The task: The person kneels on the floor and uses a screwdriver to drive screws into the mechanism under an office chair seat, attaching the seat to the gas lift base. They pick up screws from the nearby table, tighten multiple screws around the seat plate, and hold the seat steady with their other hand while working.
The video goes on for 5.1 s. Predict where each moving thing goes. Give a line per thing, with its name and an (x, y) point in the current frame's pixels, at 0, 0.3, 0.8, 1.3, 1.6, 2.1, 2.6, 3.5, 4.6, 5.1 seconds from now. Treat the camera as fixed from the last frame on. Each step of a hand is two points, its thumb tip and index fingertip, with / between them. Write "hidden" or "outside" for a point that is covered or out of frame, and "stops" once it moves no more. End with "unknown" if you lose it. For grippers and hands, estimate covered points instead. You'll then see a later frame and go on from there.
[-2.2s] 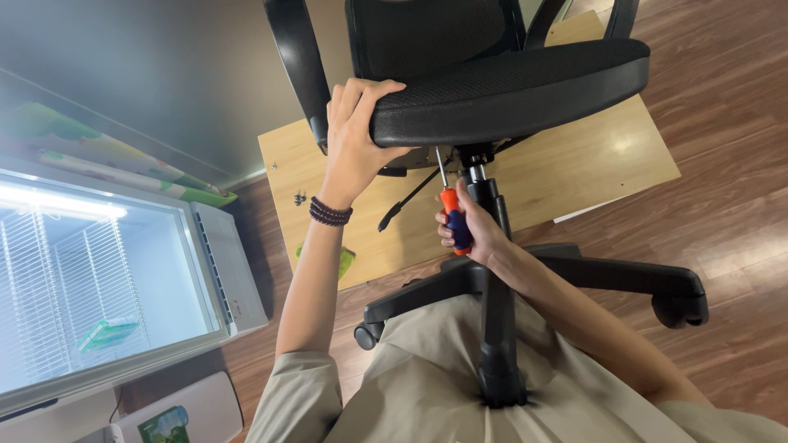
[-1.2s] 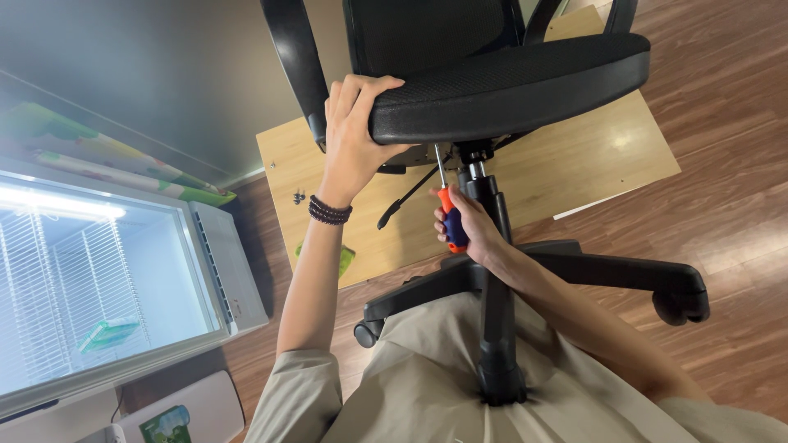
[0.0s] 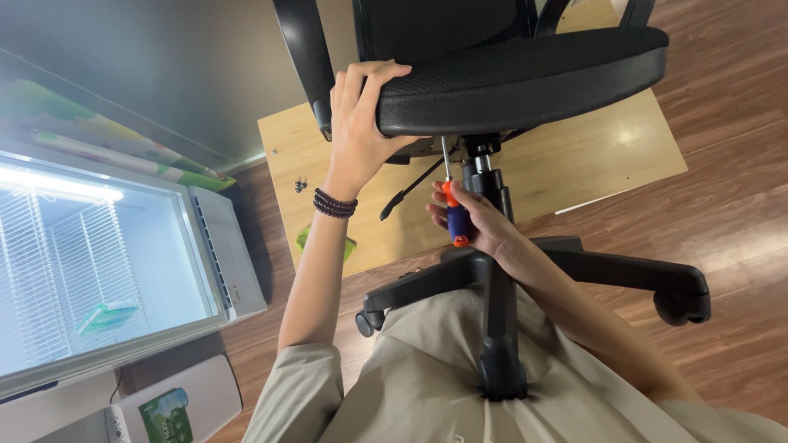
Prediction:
orange and blue screwdriver: (453, 198) (464, 200) (608, 139) (565, 123) (576, 127) (572, 130) (577, 153) (606, 196) (572, 147) (577, 143)
black office chair: (488, 113) (487, 112) (470, 121) (456, 123) (460, 124) (460, 121) (460, 121) (498, 124) (602, 117) (581, 111)
small dark screw: hidden hidden hidden hidden hidden hidden (304, 147) (569, 182) hidden hidden
left hand: (426, 133)/(404, 70) (423, 136)/(400, 61) (270, 181)/(262, 169) (326, 209)/(312, 198) (307, 197)/(309, 191) (301, 190)/(305, 192) (299, 149)/(300, 150) (600, 121)/(654, 56) (613, 114)/(710, 20) (608, 114)/(705, 24)
right hand: (455, 184)/(437, 188) (458, 187)/(446, 197) (562, 130)/(581, 107) (531, 128)/(547, 85) (545, 130)/(560, 84) (543, 130)/(555, 85) (538, 146)/(548, 114) (576, 185)/(570, 178) (549, 131)/(548, 129) (556, 125)/(550, 124)

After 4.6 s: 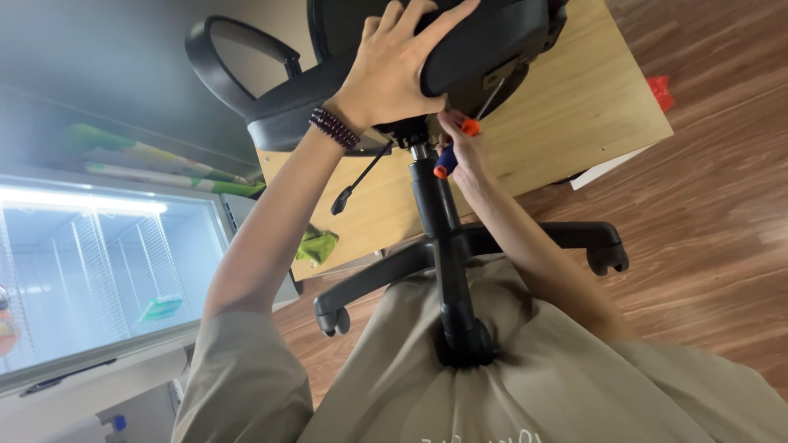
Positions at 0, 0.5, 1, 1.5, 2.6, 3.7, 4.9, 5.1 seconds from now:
black office chair: (412, 105) (399, 101) (397, 100) stops
right hand: (440, 115)/(444, 114) (438, 109)/(442, 108) (438, 105)/(441, 106) (437, 104)/(438, 104) stops

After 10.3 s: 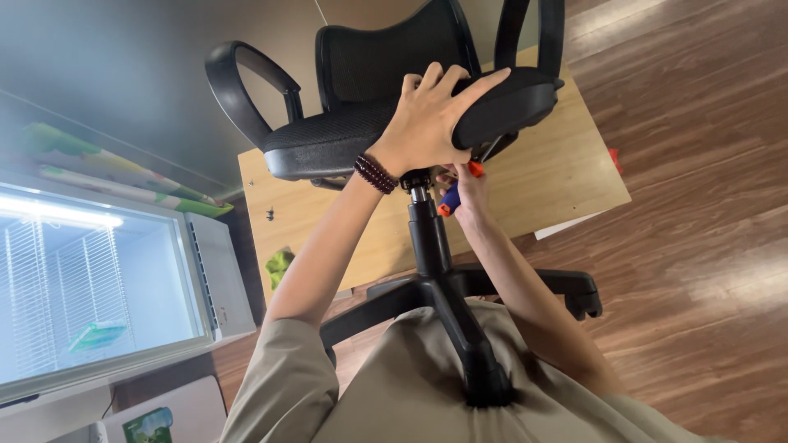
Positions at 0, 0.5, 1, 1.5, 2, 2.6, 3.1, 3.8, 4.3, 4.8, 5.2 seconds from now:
orange and blue screwdriver: (473, 170) (474, 169) (471, 172) (470, 173) (471, 176) (469, 175) (477, 188) (479, 206) (477, 205) (472, 203) (464, 209)
right hand: (458, 154)/(452, 160) (452, 162)/(457, 161) (450, 157)/(450, 160) (450, 159)/(449, 162) (456, 164)/(451, 167) (452, 160)/(450, 162) (463, 184)/(467, 184) (473, 212)/(482, 194) (471, 213)/(481, 194) (467, 207)/(467, 197) (467, 207)/(457, 199)

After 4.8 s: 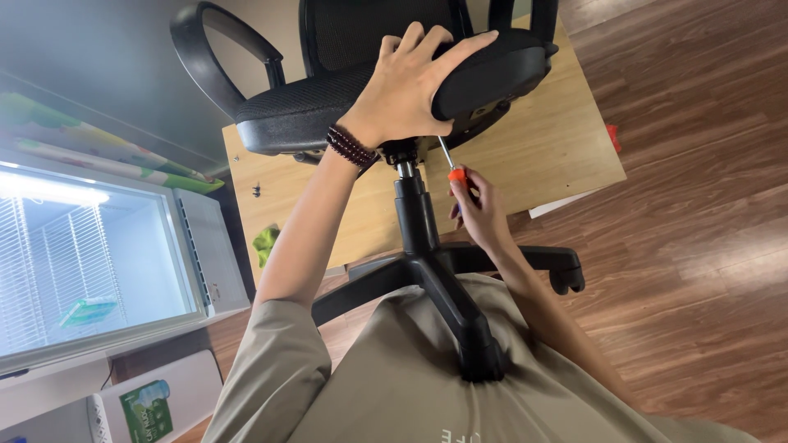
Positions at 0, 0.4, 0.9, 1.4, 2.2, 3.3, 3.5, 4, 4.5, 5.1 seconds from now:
orange and blue screwdriver: (458, 177) (450, 184) (451, 186) (451, 185) (451, 184) (453, 184) (449, 186) (450, 185) (454, 183) (447, 190)
right hand: (452, 181)/(453, 171) (453, 182)/(443, 174) (456, 178)/(441, 185) (458, 179)/(441, 185) (449, 183)/(444, 190) (448, 183)/(447, 187) (450, 181)/(441, 191) (450, 184)/(442, 190) (452, 184)/(447, 186) (458, 180)/(438, 193)

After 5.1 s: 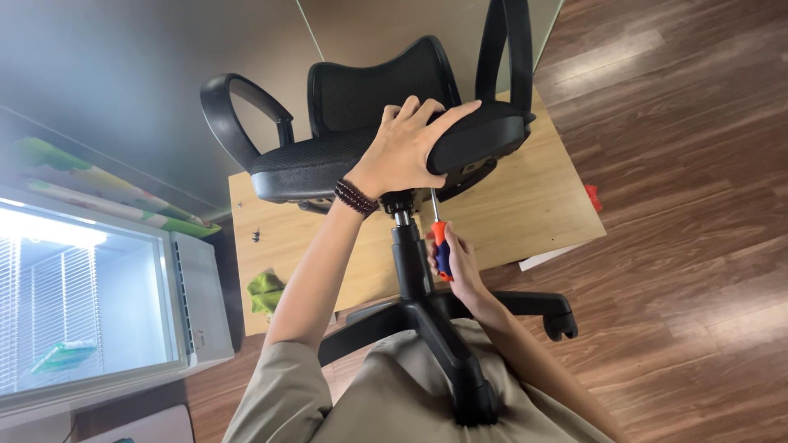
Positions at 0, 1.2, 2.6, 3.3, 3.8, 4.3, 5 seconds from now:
left hand: (440, 180)/(474, 104) (436, 173)/(467, 93) (435, 177)/(465, 91) (434, 176)/(462, 87) (432, 178)/(456, 83) (436, 177)/(464, 86) (434, 176)/(462, 88)

